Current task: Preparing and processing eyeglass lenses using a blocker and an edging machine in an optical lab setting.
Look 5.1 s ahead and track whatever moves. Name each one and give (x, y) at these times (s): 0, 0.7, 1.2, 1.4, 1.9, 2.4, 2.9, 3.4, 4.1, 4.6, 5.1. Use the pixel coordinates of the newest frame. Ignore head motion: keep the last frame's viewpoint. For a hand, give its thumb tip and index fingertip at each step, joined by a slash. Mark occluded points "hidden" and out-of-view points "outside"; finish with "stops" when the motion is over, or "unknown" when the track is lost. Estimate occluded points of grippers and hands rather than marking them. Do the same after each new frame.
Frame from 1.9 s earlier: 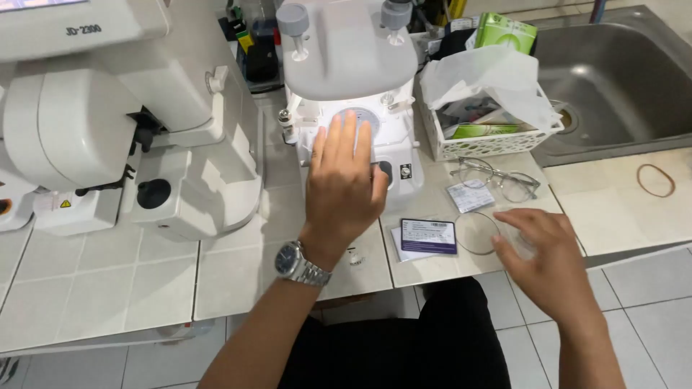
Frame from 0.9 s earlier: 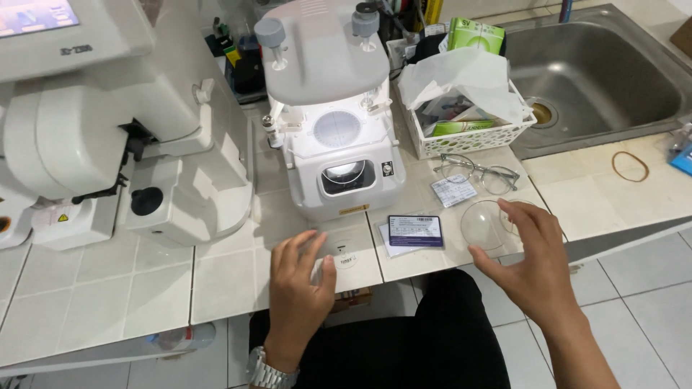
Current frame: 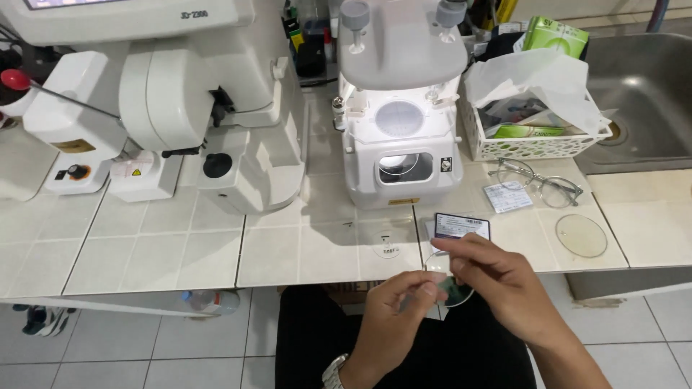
round clear lens blank: (449, 279) (390, 256) (457, 239) (475, 231) (419, 255) (388, 256) (400, 242) (399, 240) (400, 240) (430, 146) (404, 117)
small marked demo lens: (387, 246) (387, 246) (426, 232) (427, 232) (358, 260) (379, 250) (400, 239) stops
purple and white card: (462, 227) (462, 227) (480, 225) (499, 220) (494, 223) stops
left hand: (433, 286)/(447, 278) (380, 273)/(390, 264) (440, 268)/(434, 239) (433, 265)/(431, 237) (359, 284)/(359, 268) (336, 262)/(333, 242) (357, 240)/(362, 224) (360, 237)/(360, 226) (362, 240)/(359, 227) (350, 235)/(346, 212) (384, 175)/(374, 139)
right hand: (455, 262)/(432, 242) (390, 284)/(400, 231) (451, 266)/(465, 220) (466, 257)/(486, 215) (414, 280)/(422, 229) (389, 284)/(388, 234) (402, 267)/(410, 226) (398, 273)/(406, 222) (398, 269)/(415, 226) (418, 174)/(439, 130) (466, 115)/(454, 104)

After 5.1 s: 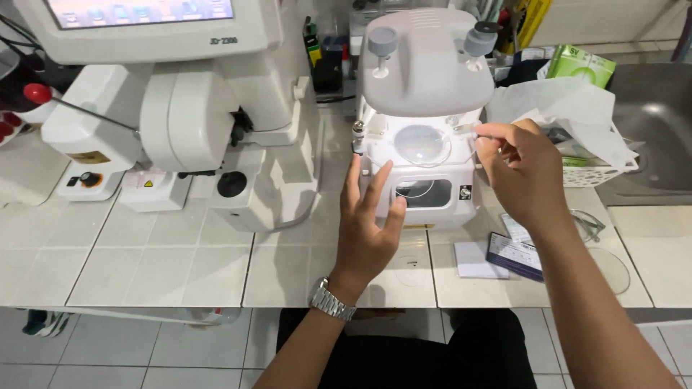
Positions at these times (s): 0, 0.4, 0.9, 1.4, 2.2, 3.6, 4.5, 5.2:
left hand: (400, 202)/(391, 165) (398, 168)/(396, 144) (398, 172)/(394, 150) (398, 168)/(396, 146) stops
right hand: (486, 145)/(474, 133) (462, 163)/(453, 143) (464, 166)/(455, 143) (465, 160)/(449, 140) stops

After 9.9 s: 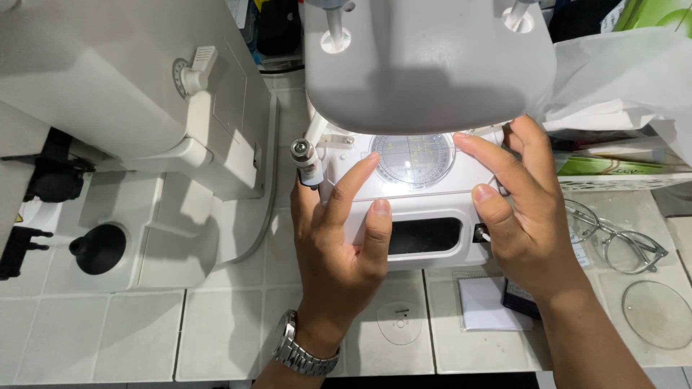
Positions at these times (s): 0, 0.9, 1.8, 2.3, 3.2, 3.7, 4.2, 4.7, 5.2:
round clear lens blank: (414, 158) (414, 158) (415, 157) (415, 160) (413, 170) (415, 169) (415, 174) (418, 185) (416, 183)
left hand: (379, 204)/(373, 162) (379, 204)/(373, 161) (379, 204)/(373, 159) (378, 207)/(371, 162) (375, 212)/(369, 167) (377, 212)/(371, 167) (374, 209)/(365, 173) stops
right hand: (487, 187)/(461, 143) (485, 187)/(460, 143) (484, 188)/(461, 145) (485, 192)/(463, 150) (485, 192)/(459, 166) (488, 194)/(465, 169) (486, 191)/(468, 179) (490, 202)/(474, 173) (487, 197)/(471, 153)

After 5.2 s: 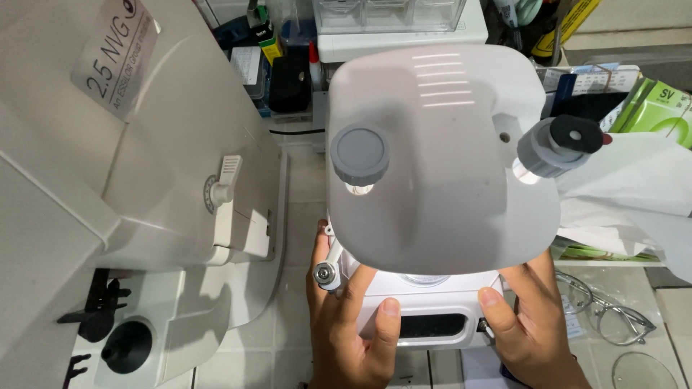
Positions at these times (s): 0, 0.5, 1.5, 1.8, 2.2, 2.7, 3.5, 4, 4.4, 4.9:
round clear lens blank: (425, 278) (424, 277) (425, 269) (426, 271) (420, 265) stops
lens blocker swing arm: (327, 276) (327, 276) (327, 276) (327, 276) (327, 276) (327, 276) (424, 276) (427, 288) stops
left hand: (384, 304)/(378, 263) (385, 305)/(381, 262) (387, 305)/(383, 261) (389, 309)/(384, 263) (345, 359)/(346, 306) (340, 324)/(335, 282) (343, 326)/(339, 284) (324, 205)/(323, 125) (347, 151)/(305, 86) (342, 188)/(295, 105)
right hand: (490, 291)/(475, 239) (492, 290)/(472, 260) (492, 290)/(472, 252) (491, 292)/(473, 252) (667, 336)/(609, 313) (308, 138)/(377, 114) (345, 168)/(337, 124) (336, 193)/(321, 145) (352, 200)/(324, 165) (336, 203)/(326, 153)

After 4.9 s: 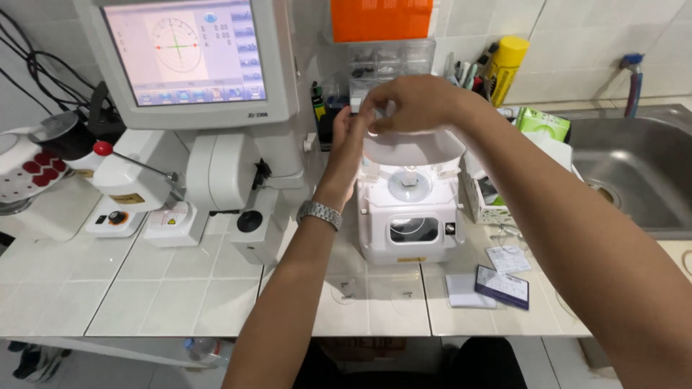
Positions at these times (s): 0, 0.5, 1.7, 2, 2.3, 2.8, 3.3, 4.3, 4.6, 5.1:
round clear lens blank: (410, 186) hidden (365, 206) (365, 249) (404, 322) (515, 369) outside outside outside outside
small marked demo lens: (407, 299) (407, 299) (407, 299) (407, 299) (407, 299) (406, 307) outside outside outside outside
lens blocker swing arm: (410, 177) (382, 184) (371, 183) (371, 183) (371, 183) (371, 183) (371, 183) hidden hidden hidden
left hand: (373, 110)/(349, 106) (347, 168)/(358, 185) (366, 191)/(367, 202) (366, 233)/(358, 241) (403, 324)/(392, 340) (415, 320)/(395, 298) outside outside outside outside
right hand: (369, 129)/(364, 117) (357, 112)/(369, 113) (374, 198)/(373, 209) (364, 238)/(367, 249) (404, 333)/(402, 337) (531, 380)/(524, 383) outside outside outside outside

